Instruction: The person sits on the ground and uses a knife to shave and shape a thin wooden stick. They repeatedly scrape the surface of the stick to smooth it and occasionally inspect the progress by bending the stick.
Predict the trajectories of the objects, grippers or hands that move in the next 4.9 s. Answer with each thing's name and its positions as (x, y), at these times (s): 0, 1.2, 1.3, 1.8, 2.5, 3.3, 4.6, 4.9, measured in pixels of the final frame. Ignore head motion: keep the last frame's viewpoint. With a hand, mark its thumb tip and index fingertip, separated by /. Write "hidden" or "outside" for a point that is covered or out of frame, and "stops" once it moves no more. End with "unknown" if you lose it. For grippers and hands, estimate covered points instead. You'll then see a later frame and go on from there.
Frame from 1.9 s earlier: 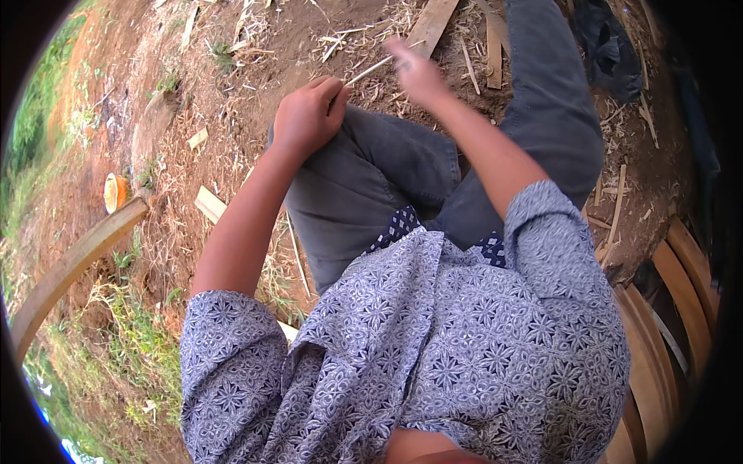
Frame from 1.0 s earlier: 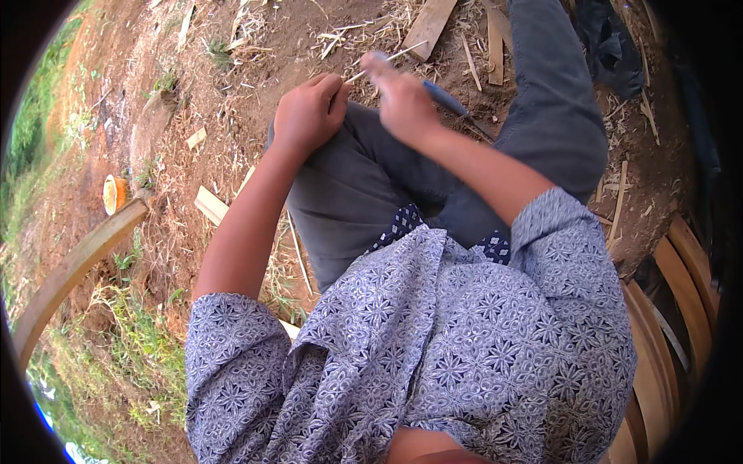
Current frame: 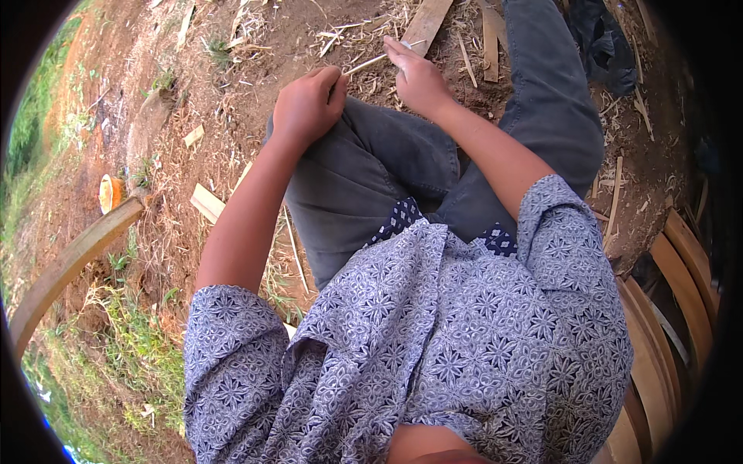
thin wooden stick: (374, 60) (373, 67) (368, 65) (383, 48) (379, 52) (379, 54) (342, 64) (350, 61)
small piece of sandpaper: (397, 56) (385, 60) (378, 57) (431, 35) (405, 44) (406, 46) hidden hidden
left hand: (345, 79)/(334, 85) (346, 81)/(334, 89) (345, 81)/(333, 89) (343, 79)/(330, 87) (344, 77)/(333, 90) (342, 75)/(326, 94) (330, 78)/(318, 86) (328, 76)/(317, 87)
right hand: (401, 68)/(385, 47) (398, 86)/(386, 50) (394, 89)/(380, 52) (432, 45)/(434, 22) (407, 56)/(391, 30) (401, 62)/(385, 37) (374, 64)/(359, 48) (369, 69)/(349, 52)

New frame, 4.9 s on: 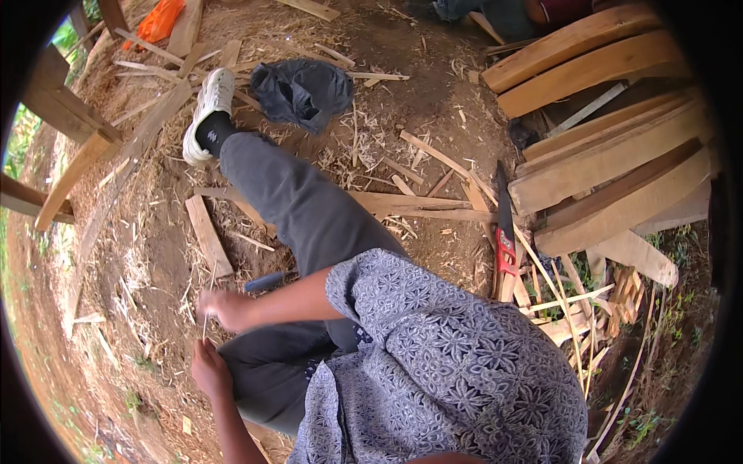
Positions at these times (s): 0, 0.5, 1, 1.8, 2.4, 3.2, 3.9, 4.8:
thin wooden stick: (206, 319) (208, 317) (214, 305) (212, 308) (213, 305) (215, 311) (213, 313) (209, 307)
small piece of sandpaper: hidden hidden hidden hidden (220, 283) (221, 299) (227, 312) (223, 285)
right hand: (220, 309)/(202, 310) (220, 307)/(206, 305) (227, 297)/(203, 294) (227, 300)/(203, 296) (228, 290)/(205, 282) (228, 296)/(211, 292) (224, 313)/(204, 308) (226, 285)/(206, 278)

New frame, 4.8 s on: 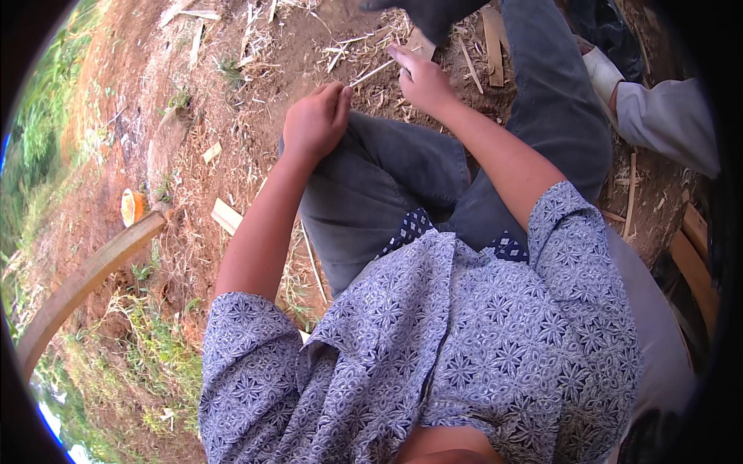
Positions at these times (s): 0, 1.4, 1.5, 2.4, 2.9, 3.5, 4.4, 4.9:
small piece of sandpaper: (403, 67) (410, 57) (411, 56) hidden hidden (372, 71) (352, 72) (350, 73)
right hand: (406, 70)/(391, 47) (398, 72)/(381, 56) (411, 65)/(397, 49) (388, 82)/(370, 67) (397, 76)/(385, 56) (392, 85)/(374, 62) (383, 84)/(357, 65) (377, 87)/(355, 66)

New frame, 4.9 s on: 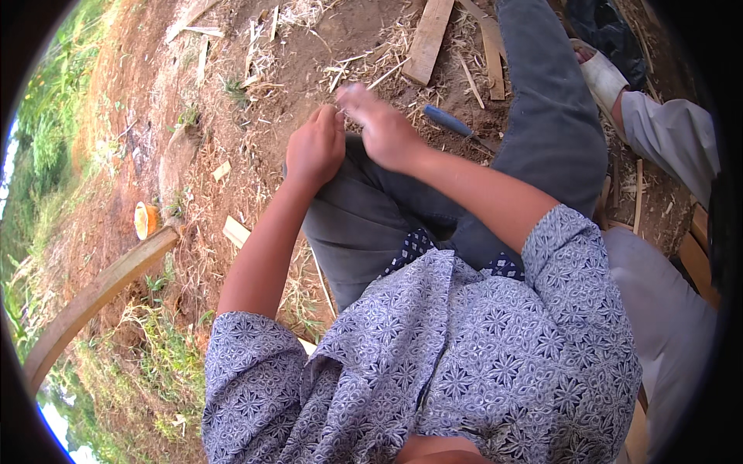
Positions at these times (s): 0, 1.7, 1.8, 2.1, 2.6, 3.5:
thin wooden stick: (377, 81) (375, 89) (371, 92) (379, 93) (366, 100) (380, 75)
small piece of sandpaper: (351, 93) (403, 70) (398, 72) (346, 95) (380, 101) (460, 123)
left hand: (342, 115)/(334, 121) (339, 115)/(333, 118) (338, 115)/(332, 118) (339, 116)/(332, 118) (338, 112)/(332, 118) (338, 159)/(358, 153)
right hand: (378, 106)/(355, 86) (400, 87)/(378, 67) (404, 83)/(383, 64) (367, 115)/(341, 100) (385, 105)/(367, 93) (486, 106)/(458, 85)

